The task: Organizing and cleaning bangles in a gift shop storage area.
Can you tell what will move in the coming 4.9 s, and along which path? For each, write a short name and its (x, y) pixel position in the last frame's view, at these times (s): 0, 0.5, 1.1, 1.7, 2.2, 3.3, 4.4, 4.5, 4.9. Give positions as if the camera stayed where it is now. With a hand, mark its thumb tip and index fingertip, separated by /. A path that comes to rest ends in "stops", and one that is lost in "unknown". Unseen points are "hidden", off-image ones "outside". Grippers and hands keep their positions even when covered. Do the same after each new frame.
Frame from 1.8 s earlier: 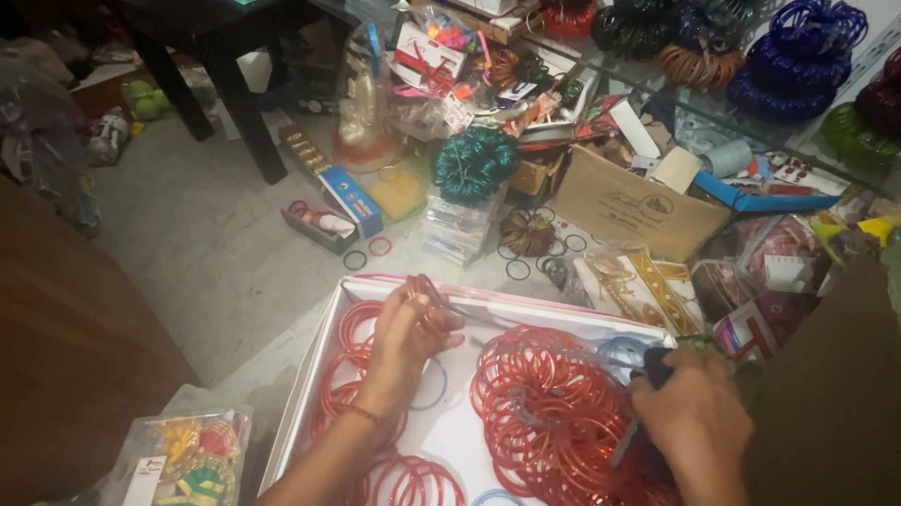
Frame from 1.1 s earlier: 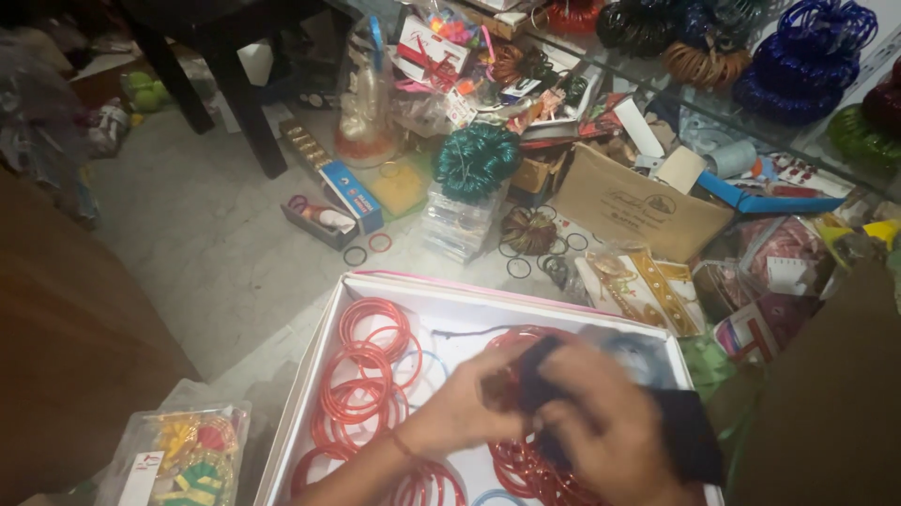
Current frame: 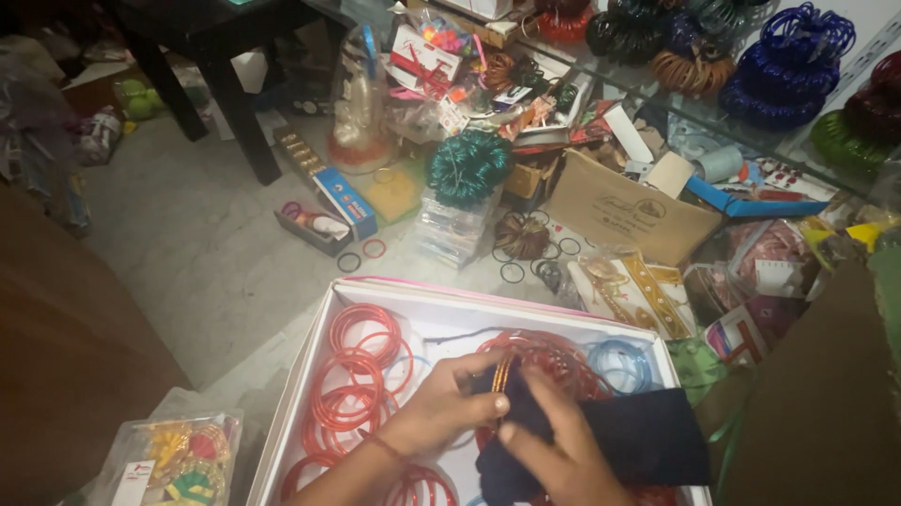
dark navy cloth: (612, 436) (616, 403) (616, 412) (621, 410) (634, 410) (624, 407) (602, 380) (609, 375) (609, 373)
small bunch of red bangles: (503, 385) (487, 396) (495, 403) (497, 406) (496, 399) (418, 323) (367, 348) stops
small bunch of red bangles: hidden hidden hidden hidden hidden hidden (491, 426) (489, 413) (480, 348)
left hand: (507, 405)/(524, 362) (490, 366)/(515, 396) (489, 358)/(516, 391) (491, 358)/(521, 394) (493, 361)/(521, 387) (442, 372)/(429, 298) (492, 451)/(485, 441) (497, 444)/(486, 438) (494, 371)/(492, 377)
right hand: (516, 425)/(519, 379) (538, 405)/(514, 374) (550, 416)/(524, 384) (553, 412)/(532, 364) (571, 421)/(543, 397) (559, 405)/(538, 357) (597, 378)/(603, 332) (608, 373)/(618, 327) (614, 369)/(623, 326)

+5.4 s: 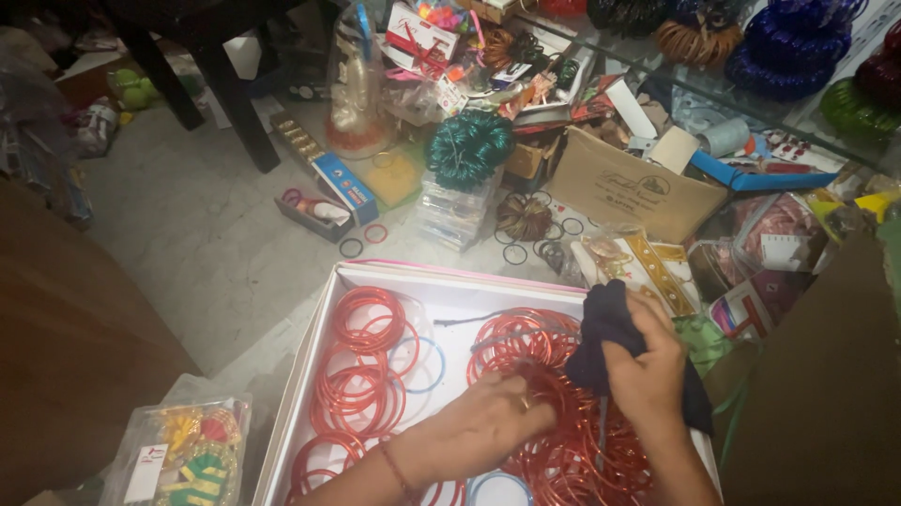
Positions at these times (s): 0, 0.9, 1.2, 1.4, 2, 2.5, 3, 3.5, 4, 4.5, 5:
dark navy cloth: (610, 343) (626, 382) (632, 377) (620, 384) (626, 384) (619, 385) (624, 388) (630, 387) (647, 348) (674, 350) (655, 402)
small bunch of red bangles: (536, 394) (454, 310) (501, 355) (504, 387) (517, 391) (537, 388) (527, 402) (493, 324) (366, 314) (367, 323) (367, 323)
left hand: (524, 438)/(536, 426) (455, 302)/(445, 271) (500, 373)/(498, 295) (498, 393)/(511, 293) (510, 417)/(535, 319) (521, 454)/(558, 454) (535, 435)/(555, 431) (502, 400)/(525, 376) (407, 329)/(398, 309) (579, 451)/(599, 444) (594, 383)/(589, 384)
right hand: (613, 342)/(614, 298) (550, 398)/(537, 354) (556, 387)/(556, 338) (543, 391)/(526, 351) (522, 394)/(529, 351) (516, 381)/(519, 342) (527, 380)/(537, 338) (550, 356)/(560, 320) (641, 322)/(672, 292) (679, 317)/(709, 297) (649, 406)/(635, 331)

